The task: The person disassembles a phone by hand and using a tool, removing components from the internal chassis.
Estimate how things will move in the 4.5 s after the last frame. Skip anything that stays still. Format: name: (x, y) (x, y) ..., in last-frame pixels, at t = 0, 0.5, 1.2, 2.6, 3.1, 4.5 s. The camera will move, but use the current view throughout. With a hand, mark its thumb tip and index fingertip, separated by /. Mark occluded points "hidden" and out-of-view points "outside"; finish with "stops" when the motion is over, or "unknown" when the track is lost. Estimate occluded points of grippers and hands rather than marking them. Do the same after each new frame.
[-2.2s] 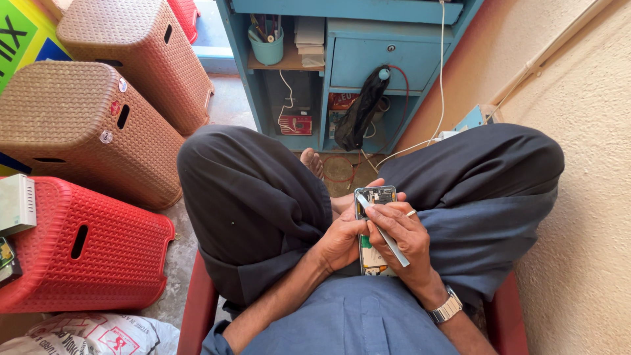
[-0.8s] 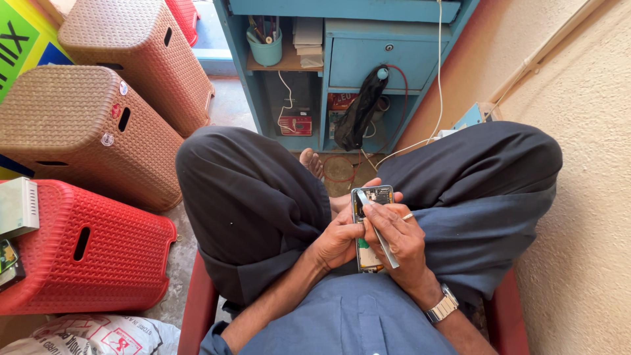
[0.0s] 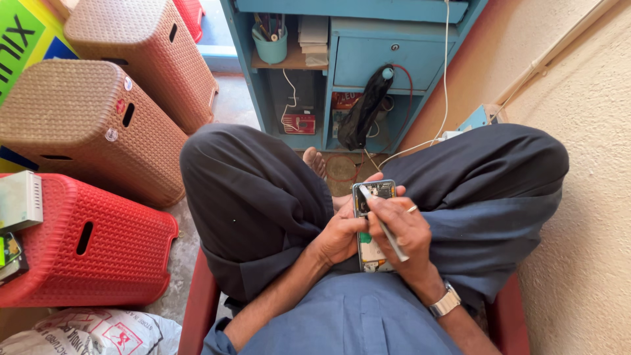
smartphone with exposed internals: (378, 227) (390, 159) (383, 166) (380, 168) stops
flat metal pry tool: (384, 224) (412, 142) (394, 154) (387, 160) (390, 162) (385, 162)
left hand: (370, 226)/(380, 177) (388, 151)/(391, 114) (349, 128)/(382, 115) (347, 131)/(382, 116) stops
right hand: (372, 215)/(373, 200) (398, 128)/(397, 118) (377, 141)/(378, 128) (372, 147)/(372, 136) (377, 150)/(376, 138) (371, 149)/(371, 137)

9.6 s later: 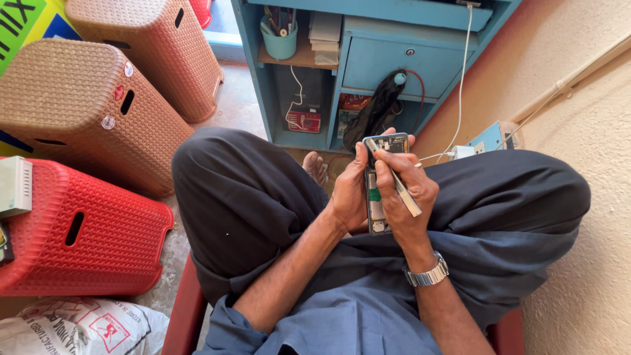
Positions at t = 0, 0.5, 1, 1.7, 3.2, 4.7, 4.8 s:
flat metal pry tool: (393, 177) (393, 177) (395, 178) (395, 178) (393, 179) (408, 174) (406, 174)
left hand: (355, 142)/(393, 130) (355, 142)/(394, 128) (353, 141)/(389, 126) (353, 141)/(392, 127) (352, 141)/(390, 126) (362, 141)/(394, 140) (372, 157)/(392, 145)
right hand: (379, 164)/(379, 151) (378, 164)/(378, 152) (380, 163)/(385, 149) (382, 162)/(386, 149) (379, 163)/(383, 152) (393, 161)/(393, 149) (393, 160)/(394, 149)

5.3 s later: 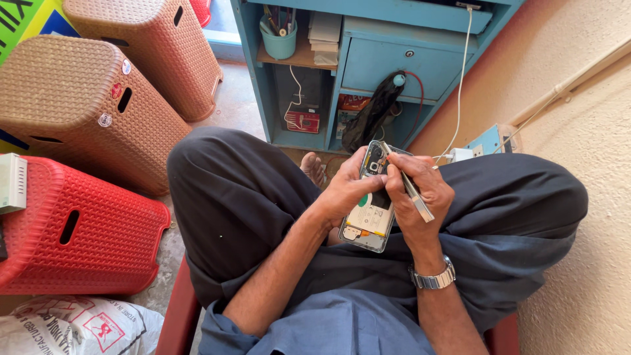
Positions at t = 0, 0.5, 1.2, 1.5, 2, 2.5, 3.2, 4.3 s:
left hand: (386, 177)/(388, 157) (385, 178)/(390, 150) (386, 179)/(393, 144) (385, 179)/(392, 145) (384, 180)/(393, 144) stops

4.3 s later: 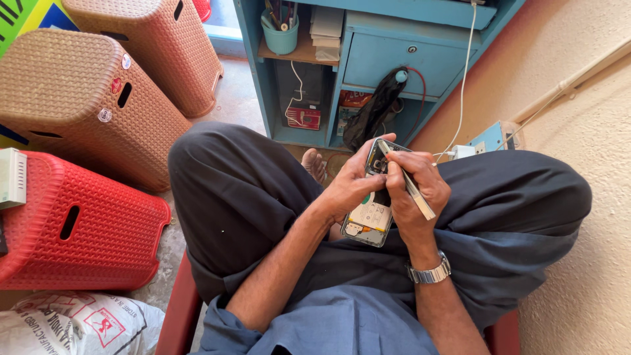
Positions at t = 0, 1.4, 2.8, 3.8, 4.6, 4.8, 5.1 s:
smartphone with exposed internals: (377, 193) (377, 197) (377, 203) (374, 191) (367, 187) stops
flat metal pry tool: (406, 179) (438, 166) (435, 171) (439, 172) (422, 181) stops
left hand: (387, 179)/(394, 135) (393, 181)/(394, 150) (381, 146)/(372, 146) (362, 193)/(371, 166) (355, 189)/(361, 163) stops
right hand: (393, 163)/(393, 154) (420, 148)/(416, 142) (409, 157)/(413, 149) (429, 153)/(429, 139) (403, 163)/(412, 154) (401, 164)/(407, 156) (399, 166)/(405, 156)

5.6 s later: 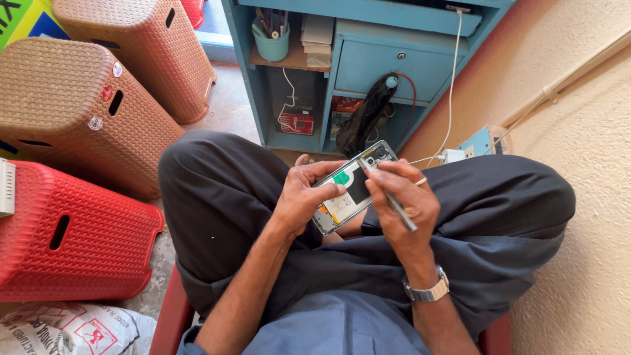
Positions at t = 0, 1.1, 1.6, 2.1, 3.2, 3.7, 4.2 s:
smartphone with exposed internals: (354, 187) (361, 190) (360, 180) (358, 178) (362, 173) stops
flat metal pry tool: (387, 195) (413, 186) (387, 194) (382, 198) (369, 203) stops
left hand: (344, 190)/(350, 164) (350, 192)/(353, 171) (343, 180)/(348, 165) stops
right hand: (368, 181)/(374, 171) (397, 170)/(405, 161) (372, 180)/(375, 173) (364, 181)/(368, 169) (345, 188)/(348, 176) (341, 191)/(341, 186) (344, 189)/(346, 181)

